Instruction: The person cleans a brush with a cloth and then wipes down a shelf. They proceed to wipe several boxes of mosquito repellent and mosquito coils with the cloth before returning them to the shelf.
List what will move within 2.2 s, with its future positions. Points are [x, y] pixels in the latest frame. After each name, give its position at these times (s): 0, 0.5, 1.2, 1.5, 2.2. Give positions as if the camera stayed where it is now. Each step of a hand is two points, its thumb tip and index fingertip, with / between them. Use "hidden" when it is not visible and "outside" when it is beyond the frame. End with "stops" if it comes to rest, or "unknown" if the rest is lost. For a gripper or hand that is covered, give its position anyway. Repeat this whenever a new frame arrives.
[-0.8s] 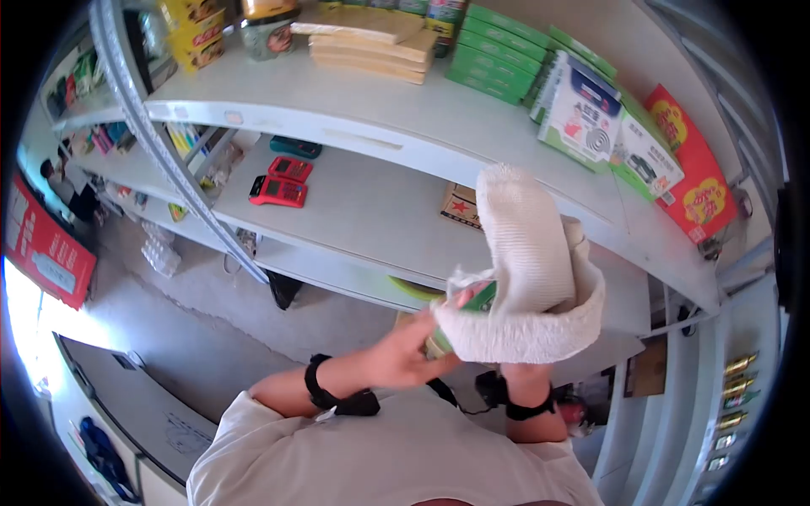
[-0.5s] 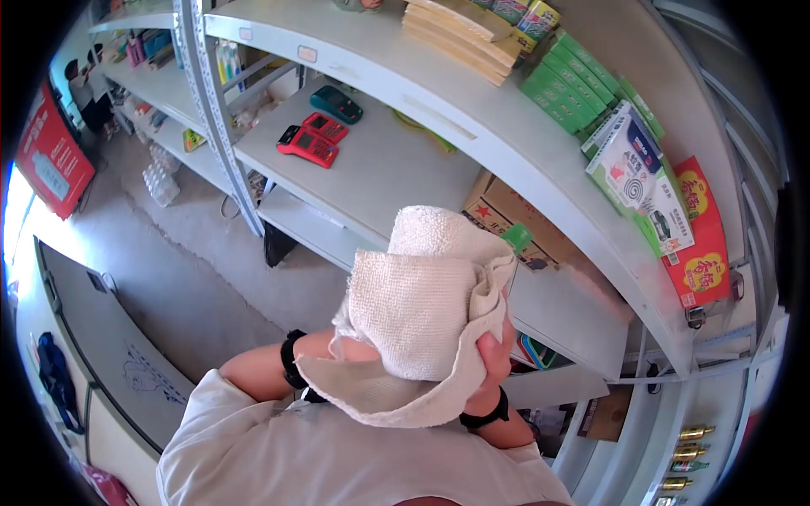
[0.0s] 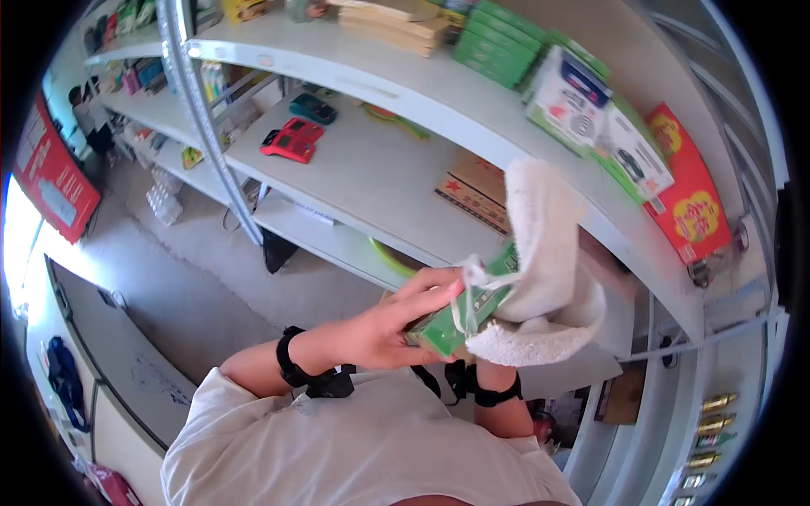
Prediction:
white cleaning cloth: [542, 272] [557, 418] [576, 427] [531, 292] [480, 257]
green mosquito coil box: [473, 301] [579, 398] [589, 393] [520, 332] [355, 261]
left hand: [441, 360]/[468, 285] [569, 423]/[600, 367] [547, 432]/[574, 400] [469, 365]/[507, 308] [320, 285]/[345, 236]
right hand: [504, 298]/[498, 264] [575, 398]/[560, 369] [578, 426]/[572, 397] [502, 348]/[477, 323] [410, 295]/[477, 255]

